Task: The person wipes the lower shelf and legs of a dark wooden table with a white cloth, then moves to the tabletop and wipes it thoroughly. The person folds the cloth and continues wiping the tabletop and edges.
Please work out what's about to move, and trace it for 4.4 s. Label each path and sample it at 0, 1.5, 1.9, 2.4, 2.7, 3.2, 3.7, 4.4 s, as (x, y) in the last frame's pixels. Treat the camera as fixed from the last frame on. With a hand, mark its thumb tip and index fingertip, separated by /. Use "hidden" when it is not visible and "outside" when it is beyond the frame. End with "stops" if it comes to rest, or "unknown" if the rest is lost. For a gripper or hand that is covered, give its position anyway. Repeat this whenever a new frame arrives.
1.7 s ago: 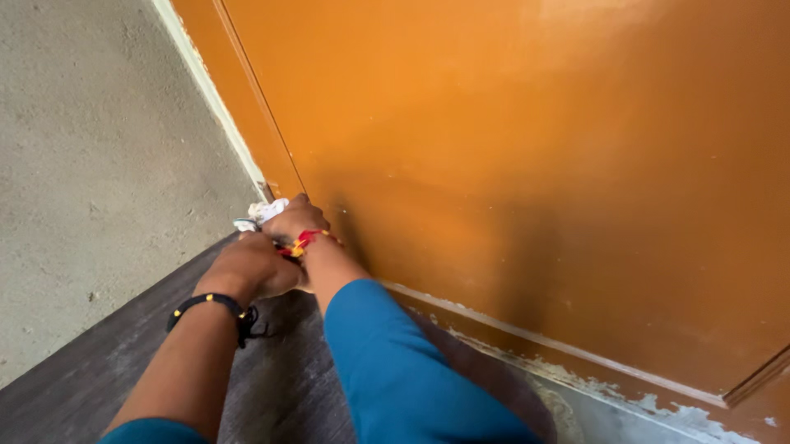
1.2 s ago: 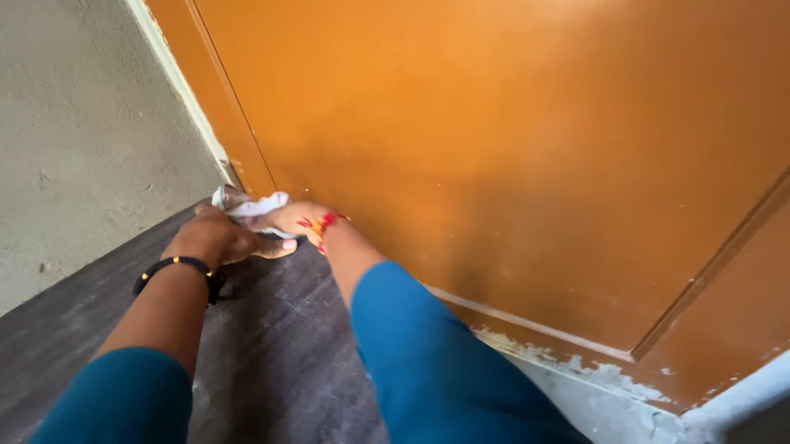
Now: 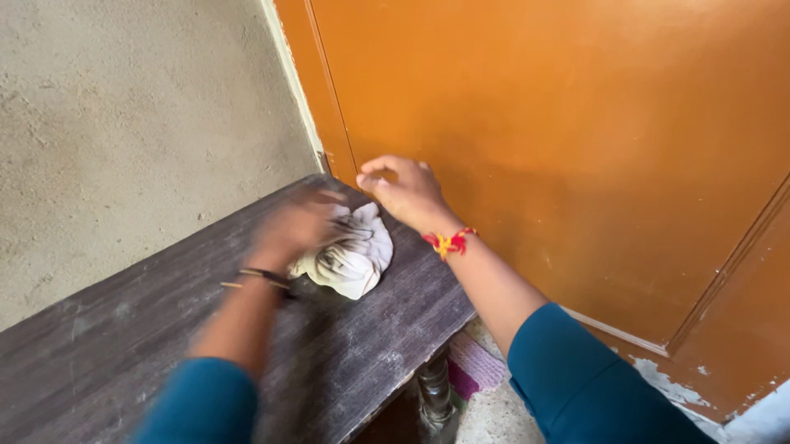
white cloth: (349, 252) (288, 201) (278, 193) (194, 231) (227, 241) (237, 262) (263, 261) (251, 304)
left hand: (342, 224)/(327, 214) (333, 207)/(324, 179) (309, 189)/(301, 177) (231, 213)/(217, 203) (265, 231)/(247, 219) (266, 235)/(251, 247) (264, 239)/(258, 260) (276, 264)/(282, 275)
right hand: (361, 180)/(368, 172) (344, 251)/(366, 167) (345, 260)/(351, 174) (321, 236)/(342, 178) (293, 216)/(317, 187) (299, 236)/(319, 206) (305, 218)/(320, 211) (293, 217)/(314, 207)

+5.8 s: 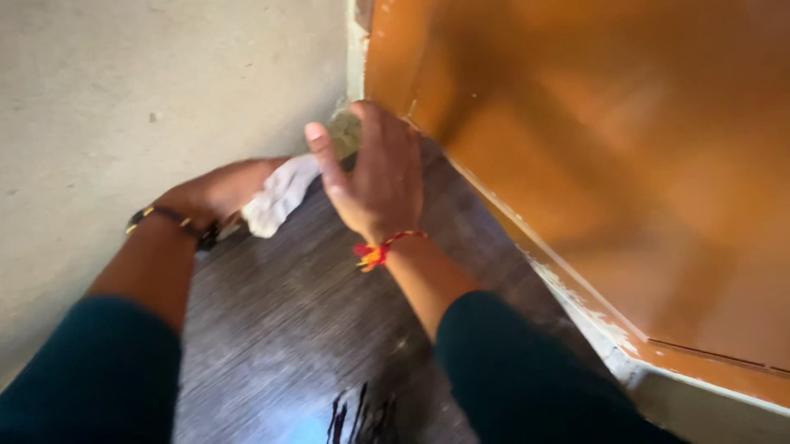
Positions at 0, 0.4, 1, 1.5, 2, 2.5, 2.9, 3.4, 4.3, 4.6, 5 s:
white cloth: (279, 196) (166, 258) (190, 266) (128, 274) (101, 282) outside outside (132, 282) (121, 273) outside outside
left hand: (289, 188)/(317, 185) (218, 197)/(228, 211) (208, 232)/(207, 215) (127, 200)/(137, 208) (88, 225)/(102, 236) outside outside (118, 224)/(117, 224) (91, 219)/(93, 215) outside outside
right hand: (313, 133)/(355, 109) (291, 142)/(329, 113) (194, 209)/(224, 223) (41, 170)/(141, 227) outside/(73, 216) outside outside/(34, 285) (55, 205)/(125, 213) (45, 188)/(141, 212) outside outside

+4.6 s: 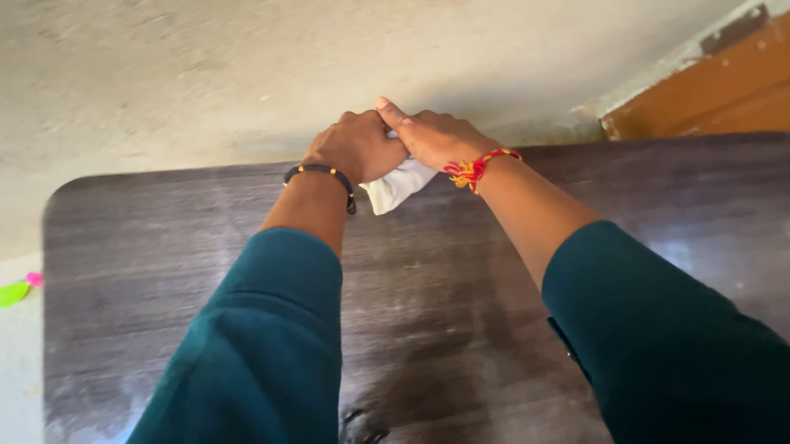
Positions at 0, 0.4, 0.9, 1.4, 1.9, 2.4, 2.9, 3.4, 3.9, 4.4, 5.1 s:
white cloth: (395, 183) (321, 189) (227, 231) (182, 213) (150, 253) (156, 239) (190, 216) (243, 209) (292, 209) (234, 195) (115, 185)
left hand: (408, 136)/(387, 139) (329, 145)/(313, 146) (229, 180)/(218, 168) (230, 232)/(211, 214) (247, 234)/(222, 230) (242, 213)/(189, 181) (214, 205)/(165, 186) (275, 223)/(242, 180) (303, 246)/(296, 191) (260, 216)/(227, 168) (146, 198)/(117, 151)
right hand: (383, 103)/(402, 145) (308, 113)/(333, 149) (198, 176)/(240, 171) (224, 237)/(214, 212) (191, 235)/(218, 238) (221, 199)/(243, 174) (227, 213)/(242, 179) (275, 208)/(283, 178) (329, 206)/(336, 179) (271, 221)/(260, 190) (187, 237)/(182, 204)

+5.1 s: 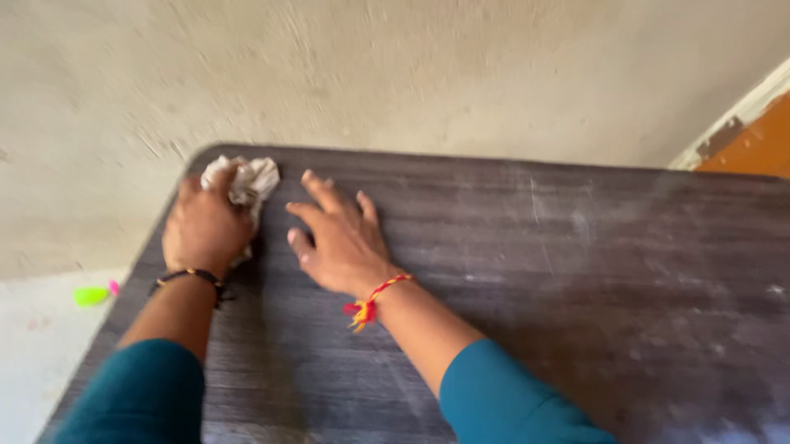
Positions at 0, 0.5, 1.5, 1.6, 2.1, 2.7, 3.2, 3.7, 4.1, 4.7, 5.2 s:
white cloth: (243, 187) (234, 206) (243, 191) (246, 190) (255, 227) (239, 276) (245, 256) (262, 227) (310, 234) (300, 229) (280, 198)
left hand: (264, 201)/(250, 161) (245, 216)/(238, 172) (253, 206)/(217, 173) (254, 201)/(224, 173) (262, 238)/(260, 197) (271, 239)/(267, 228) (270, 236)/(234, 185) (264, 200)/(265, 189) (243, 197)/(254, 198) (247, 159)/(270, 153) (236, 93)/(262, 89)
right hand: (295, 235)/(295, 207) (274, 254)/(267, 188) (273, 268)/(281, 196) (270, 274)/(283, 183) (266, 261)/(265, 200) (302, 270)/(274, 231) (288, 276)/(275, 225) (310, 224)/(315, 182) (373, 197)/(370, 183) (360, 134)/(328, 122) (331, 177)/(331, 154)

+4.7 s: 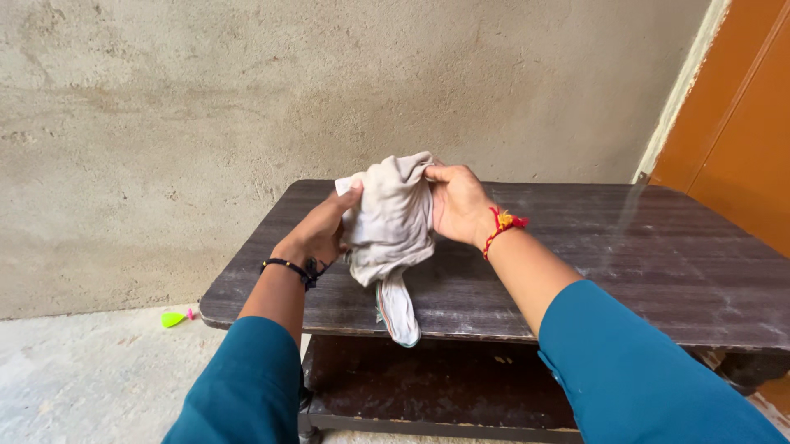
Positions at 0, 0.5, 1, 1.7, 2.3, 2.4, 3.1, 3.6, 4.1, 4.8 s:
white cloth: (389, 224) (383, 201) (394, 274) (356, 272) (393, 249) (423, 240) (373, 260) (352, 273) (339, 274) (354, 291)
left hand: (359, 187)/(363, 191) (363, 149)/(370, 151) (378, 232)/(370, 229) (382, 260)/(371, 233) (325, 259)/(333, 252) (323, 258)/(329, 249) (304, 233)/(308, 241) (307, 231)/(305, 238) (360, 256)/(350, 249) (366, 290)/(360, 268)
right hand: (424, 169)/(406, 164) (412, 188)/(405, 184) (408, 226)/(408, 219) (364, 231)/(363, 234) (378, 266)/(387, 231) (399, 253)/(411, 220) (371, 274)/(371, 248) (339, 278)/(339, 251) (376, 237)/(376, 230) (376, 237)/(373, 247)

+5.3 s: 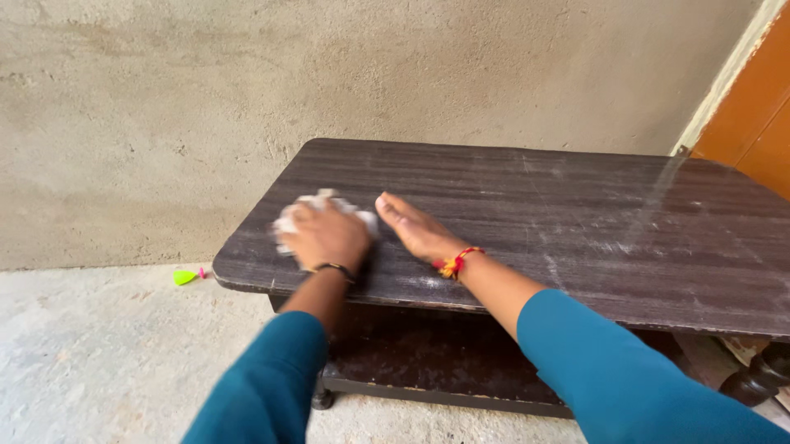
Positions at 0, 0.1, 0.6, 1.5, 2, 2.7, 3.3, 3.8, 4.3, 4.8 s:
white cloth: (323, 224) (371, 226) (296, 215) (339, 211) (399, 227) (435, 210) (424, 198) (380, 211) (381, 201) (414, 189)
left hand: (353, 211)/(328, 203) (412, 222)/(388, 208) (318, 210)/(296, 196) (386, 209)/(352, 190) (338, 209)/(337, 208) (345, 216)/(333, 202) (341, 208)/(336, 211) (338, 200)/(330, 204) (341, 197)/(332, 202) (341, 194)/(331, 194)
right hand: (383, 201)/(387, 194) (398, 181)/(397, 181) (378, 211)/(379, 207) (394, 191)/(400, 189) (367, 244)/(381, 202) (408, 218)/(416, 191) (410, 206)/(425, 178) (364, 230)/(362, 201) (379, 212)/(391, 178) (396, 198)/(405, 176)

